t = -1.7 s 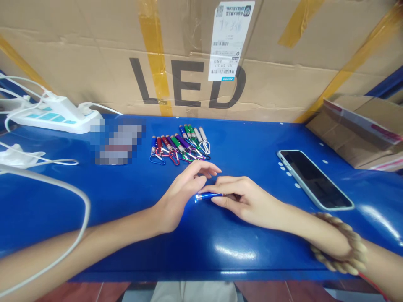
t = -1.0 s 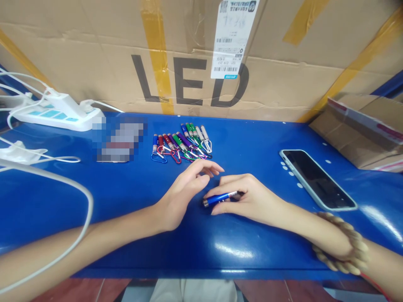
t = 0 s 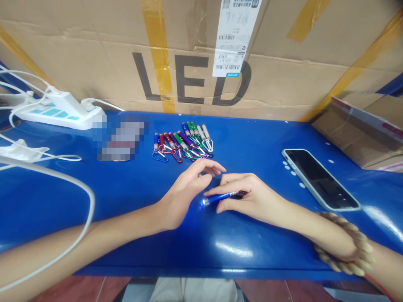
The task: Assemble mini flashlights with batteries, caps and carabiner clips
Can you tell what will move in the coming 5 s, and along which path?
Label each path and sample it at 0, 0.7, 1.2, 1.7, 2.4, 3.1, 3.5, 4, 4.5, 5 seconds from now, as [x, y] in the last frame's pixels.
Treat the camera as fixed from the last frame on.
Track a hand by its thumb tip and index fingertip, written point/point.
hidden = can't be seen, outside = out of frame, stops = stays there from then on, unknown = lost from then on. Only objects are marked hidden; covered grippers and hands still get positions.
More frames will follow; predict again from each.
blue mini flashlight: [218, 198] [219, 190] [262, 128] [276, 128] stops
silver mini flashlight: [206, 133] [206, 133] [206, 133] [206, 133] [216, 171] [218, 176] [219, 179] [214, 183] [215, 182] [214, 187]
left hand: [212, 172]/[223, 173] [211, 170]/[222, 171] [199, 162]/[209, 158] [200, 162]/[210, 161] [209, 163]/[215, 158] [198, 159]/[204, 160] [197, 159]/[207, 164] stops
right hand: [214, 210]/[203, 198] [213, 198]/[205, 188] [258, 140]/[256, 135] [215, 131]/[215, 130] [218, 172]/[210, 171] [220, 182]/[203, 176] [216, 185]/[202, 179] [216, 188]/[199, 183] [214, 188]/[201, 182] [213, 191]/[200, 187]

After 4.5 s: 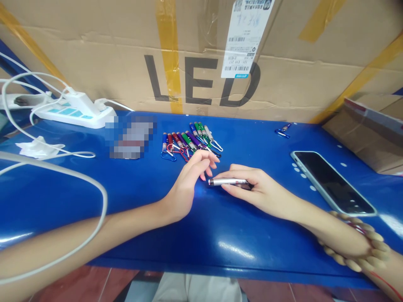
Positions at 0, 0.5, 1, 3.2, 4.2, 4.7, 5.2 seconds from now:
silver mini flashlight: [225, 181] [224, 186] [225, 187] hidden [296, 128] stops
silver mini flashlight: [208, 133] [208, 133] [208, 133] [208, 133] [220, 139] [235, 182] [230, 175]
left hand: [208, 159]/[217, 164] [209, 159]/[218, 165] [209, 159]/[218, 165] [203, 159]/[211, 162] [206, 159]/[213, 161] [227, 173]/[227, 176] [218, 164]/[216, 169]
right hand: [223, 187]/[209, 181] [223, 190]/[208, 186] [222, 192]/[209, 189] [267, 119]/[272, 116] [224, 143]/[220, 140] [230, 184]/[232, 181] [232, 178]/[215, 173]

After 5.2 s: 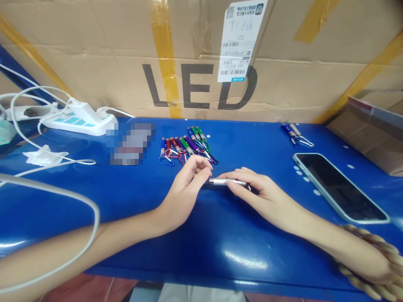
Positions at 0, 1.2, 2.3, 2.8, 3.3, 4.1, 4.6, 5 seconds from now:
silver mini flashlight: [224, 182] [223, 185] [219, 195] [222, 195] [222, 192] [223, 181] [270, 150] [292, 136]
left hand: [213, 170]/[211, 175] [202, 165]/[209, 172] [204, 166]/[209, 172] [203, 166]/[210, 173] [204, 166]/[210, 173] [200, 162]/[204, 166] [200, 163]/[206, 169] [199, 166]/[205, 172]
right hand: [226, 185]/[211, 179] [225, 187]/[212, 184] [222, 195]/[210, 197] [221, 197]/[212, 197] [223, 193]/[212, 192] [230, 174]/[218, 168] [256, 144]/[259, 138] [225, 127]/[229, 126]

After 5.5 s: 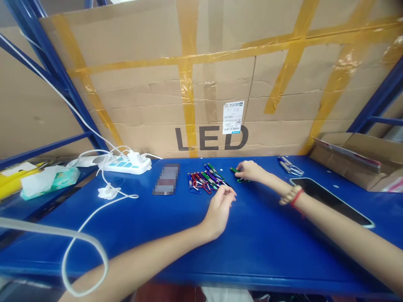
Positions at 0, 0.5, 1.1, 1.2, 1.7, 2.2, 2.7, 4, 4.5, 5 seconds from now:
green mini flashlight: [235, 171] [230, 194] [237, 209] [237, 207] [237, 207] [237, 209] [238, 213] [237, 212] [237, 209] [255, 185]
left hand: [231, 194]/[235, 197] [240, 192]/[236, 197] [226, 189]/[233, 195] [227, 189]/[233, 195] [230, 189]/[235, 197] [229, 189]/[235, 198] [229, 190]/[235, 197] [230, 190]/[235, 198] [230, 190]/[235, 198] [222, 186]/[228, 190]
right hand: [234, 172]/[236, 172] [237, 194]/[224, 193] [242, 208]/[227, 202] [242, 207]/[226, 202] [242, 210]/[227, 206] [243, 208]/[226, 207] [241, 214]/[230, 214] [242, 214]/[226, 210] [241, 209]/[228, 210] [251, 186]/[247, 184]

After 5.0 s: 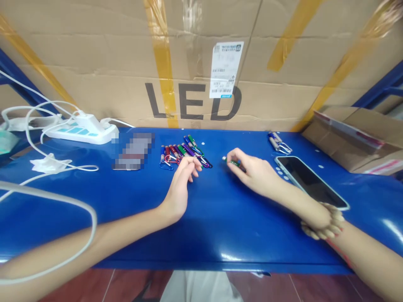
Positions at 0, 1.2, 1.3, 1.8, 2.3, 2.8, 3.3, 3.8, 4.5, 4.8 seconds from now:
green mini flashlight: [234, 163] [267, 137] stops
green mini flashlight: [192, 141] [219, 142] [224, 148] [220, 183] [213, 187] [212, 187] [213, 192] stops
left hand: [193, 163]/[200, 168] [199, 167]/[204, 175] [201, 168]/[205, 175] [216, 175]/[210, 177] [202, 169]/[206, 173] stops
right hand: [230, 163]/[226, 161] [218, 146]/[221, 145] [224, 152]/[227, 151] [211, 187]/[216, 187] [215, 189]/[202, 188] [213, 189]/[202, 190] [212, 194]/[201, 195] stops

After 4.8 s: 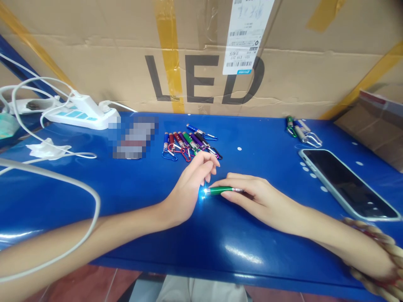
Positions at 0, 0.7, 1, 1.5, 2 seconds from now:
green mini flashlight: [221, 190] [224, 197] [228, 196] [222, 189] [215, 178]
left hand: [212, 160]/[217, 168] [210, 161]/[217, 169] [211, 161]/[217, 168] [198, 144]/[203, 149] [202, 147]/[207, 154]
right hand: [222, 194]/[208, 192] [218, 203]/[211, 201] [220, 198]/[212, 199] [228, 182]/[213, 182] [219, 175]/[210, 172]

